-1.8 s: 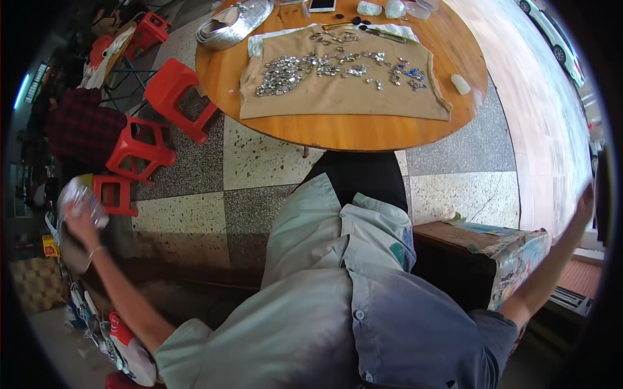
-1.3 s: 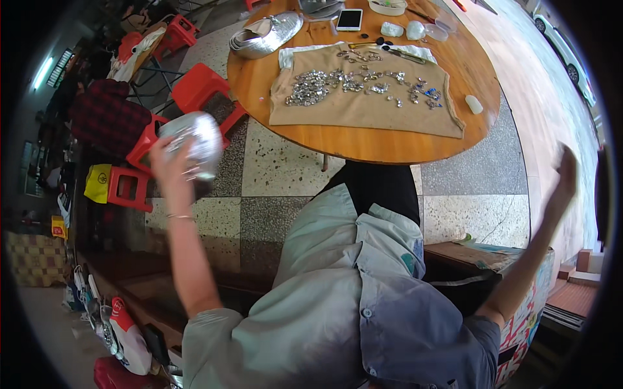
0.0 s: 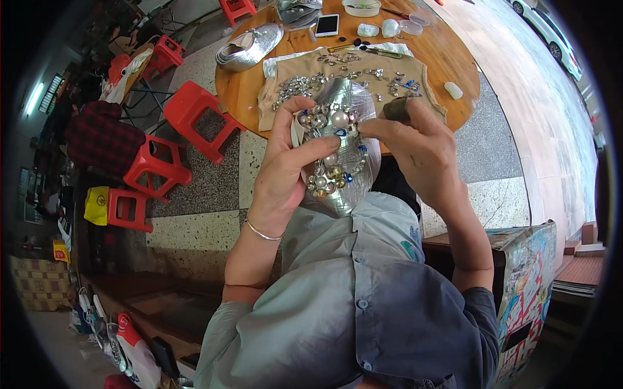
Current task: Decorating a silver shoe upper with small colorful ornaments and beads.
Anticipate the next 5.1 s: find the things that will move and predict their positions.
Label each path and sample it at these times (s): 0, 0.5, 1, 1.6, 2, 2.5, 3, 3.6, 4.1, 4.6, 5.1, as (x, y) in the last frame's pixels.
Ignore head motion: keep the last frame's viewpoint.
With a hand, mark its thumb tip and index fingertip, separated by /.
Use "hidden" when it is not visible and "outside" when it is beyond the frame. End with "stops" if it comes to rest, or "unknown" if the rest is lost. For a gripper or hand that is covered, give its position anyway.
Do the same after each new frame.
beaded silver shoe upper: (343, 146) (300, 153) (283, 167) (270, 159) (226, 143) (122, 220) (121, 189) (227, 110) (245, 103) (286, 107) (298, 118)
sewing needle with thread: (357, 126) (308, 135) (292, 171) (273, 214) (263, 239) hidden hidden (244, 103) (266, 99) (319, 64) hidden
left hand: (335, 140)/(312, 101) (299, 148)/(282, 119) (276, 152)/(267, 129) (253, 141)/(253, 125) (207, 130)/(200, 129) (105, 221)/(108, 230) (107, 189)/(103, 195) (240, 107)/(213, 107) (266, 105)/(238, 106) (280, 107)/(254, 96) (290, 115)/(269, 97)
right hand: (388, 139)/(375, 125) (329, 150)/(316, 135) (304, 169)/(282, 159) (296, 149)/(272, 140) (294, 228)/(280, 230) unknown

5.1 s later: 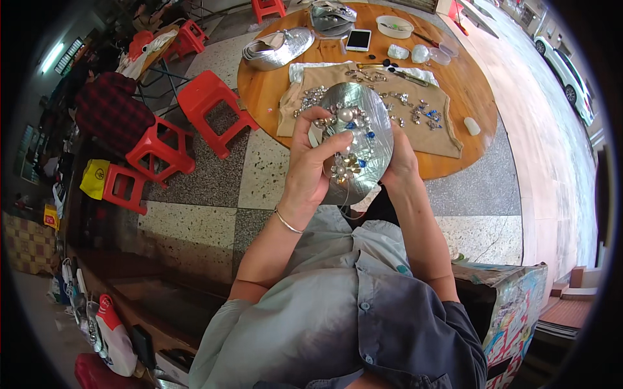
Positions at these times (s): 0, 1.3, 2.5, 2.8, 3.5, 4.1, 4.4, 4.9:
beaded silver shoe upper: (354, 142) (232, 154) (368, 153) (370, 153) (370, 154) (369, 158) (370, 159) (370, 153)
sewing needle with thread: hidden hidden (402, 136) hidden hidden (384, 144) hidden hidden
left hand: (348, 138)/(326, 112) (223, 151)/(199, 121) (368, 157)/(354, 131) stops
right hand: (372, 118)/(365, 110) (533, 148)/(525, 138) (409, 136)/(405, 133) (391, 152)/(384, 146) (384, 157)/(376, 148) (391, 147)/(385, 145) (388, 148)/(382, 146) (397, 146)/(393, 140)

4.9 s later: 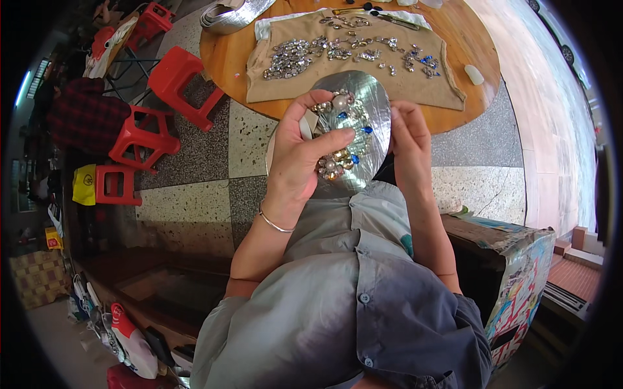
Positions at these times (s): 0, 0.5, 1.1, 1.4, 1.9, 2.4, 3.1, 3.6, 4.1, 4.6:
beaded silver shoe upper: (350, 130) (338, 142) (334, 144) (336, 144) (320, 127) (78, 170) (151, 144) (223, 104) (277, 114) (307, 121)
sewing needle with thread: hidden hidden hidden hidden (336, 127) hidden hidden hidden (272, 101) (306, 103)
small silver rhinestone: hidden hidden hidden hidden hidden hidden hidden (263, 55) (275, 105) (301, 108)
left hand: (351, 132)/(329, 94) (338, 141)/(324, 102) (338, 144)/(328, 106) (341, 145)/(331, 108) (334, 135)/(319, 101) (81, 161)/(66, 166) (128, 145)/(126, 145) (213, 103)/(214, 98) (264, 111)/(277, 107) (282, 106)/(295, 105)
right hand: (394, 112)/(387, 104) (361, 140)/(350, 127) (360, 144)/(350, 139) (356, 146)/(348, 129) (368, 124)/(357, 119) (594, 180)/(595, 164) (386, 69)/(384, 59) (267, 56)/(270, 54) (291, 109)/(285, 97) (331, 114)/(320, 99)

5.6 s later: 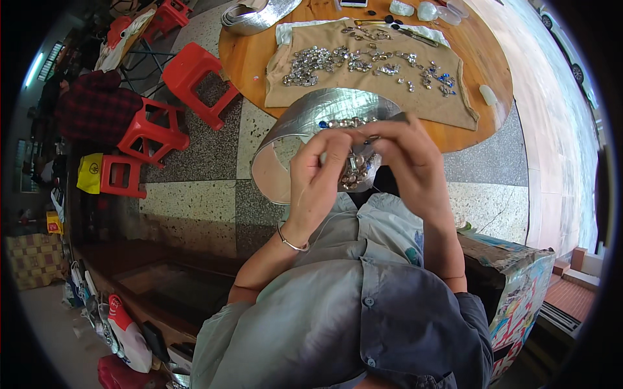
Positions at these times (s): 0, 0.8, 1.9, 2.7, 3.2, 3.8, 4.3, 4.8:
beaded silver shoe upper: (336, 134) (367, 136) (377, 130) (393, 131) (211, 140) (148, 272) (183, 213) (203, 165)
sewing needle with thread: (362, 138) (413, 147) (398, 129) hidden hidden (395, 236) (542, 153) (572, 204)
small silver rhinestone: (371, 139) hidden hidden hidden hidden hidden (151, 241) hidden
left hand: (349, 139)/(353, 137) (368, 129)/(349, 109) (384, 132)/(364, 111) (381, 133)/(353, 87) (204, 155)/(184, 142) (259, 338)/(225, 350) (110, 214)/(155, 160) (191, 164)/(183, 127)
right hand: (383, 143)/(379, 128) (427, 151)/(423, 149) (408, 145)/(407, 134) (434, 126)/(417, 115) (573, 215)/(574, 198) (444, 291)/(430, 231) (558, 164)/(549, 152) (578, 212)/(574, 204)

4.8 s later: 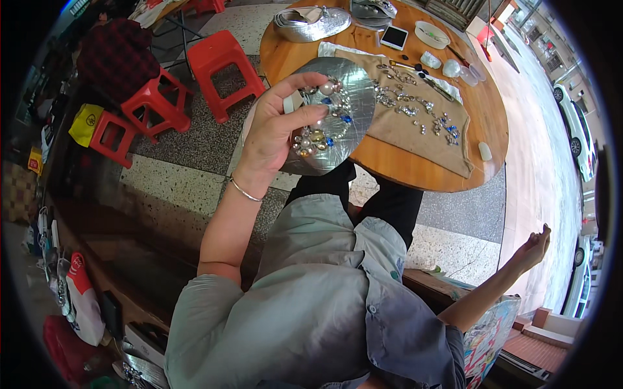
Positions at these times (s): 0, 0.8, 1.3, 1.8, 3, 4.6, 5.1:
beaded silver shoe upper: (329, 115) (329, 117) (330, 124) (326, 124) (403, 152) (388, 152) (148, 93)
sewing needle with thread: (544, 227) (533, 240) (533, 244) (533, 244) hidden (401, 154) hidden
left hand: (323, 108)/(322, 80) (319, 101)/(313, 79) (322, 105)/(314, 84) (322, 114)/(312, 90) (395, 142)/(394, 108) (398, 150)/(387, 122) (156, 94)/(148, 79)
right hand: (549, 231)/(545, 227) (538, 243)/(536, 240) (537, 247)/(535, 245) (536, 247)/(533, 244) (418, 159)/(416, 143) (416, 154)/(412, 148) (553, 229)/(555, 220)

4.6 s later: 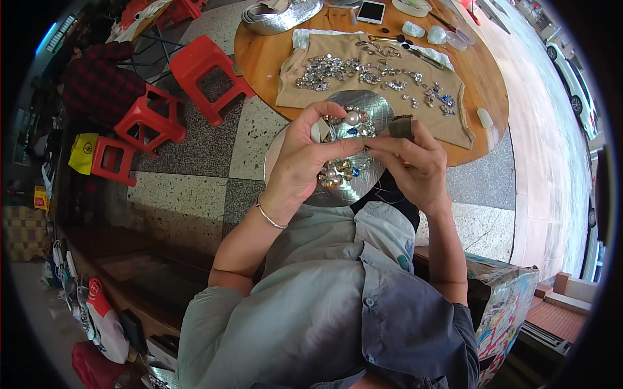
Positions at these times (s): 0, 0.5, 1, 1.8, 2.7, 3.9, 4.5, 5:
beaded silver shoe upper: (349, 148) (110, 135) (180, 118) (424, 152) (422, 147) (407, 152) (406, 158) (388, 126)
sewing needle with thread: (367, 147) hidden hidden (447, 157) (445, 145) (425, 151) (428, 149) hidden
left hand: (360, 144)/(344, 111) (118, 133)/(107, 121) (183, 120)/(168, 106) (423, 158)/(404, 107) (425, 145)/(412, 112) (410, 146)/(414, 125) (414, 139)/(417, 125) (388, 115)/(381, 92)
right hand: (386, 143)/(380, 138) (567, 199)/(569, 190) (571, 198)/(575, 185) (468, 182)/(463, 159) (459, 171)/(460, 147) (438, 168)/(436, 150) (433, 162)/(437, 150) (397, 200)/(400, 194)

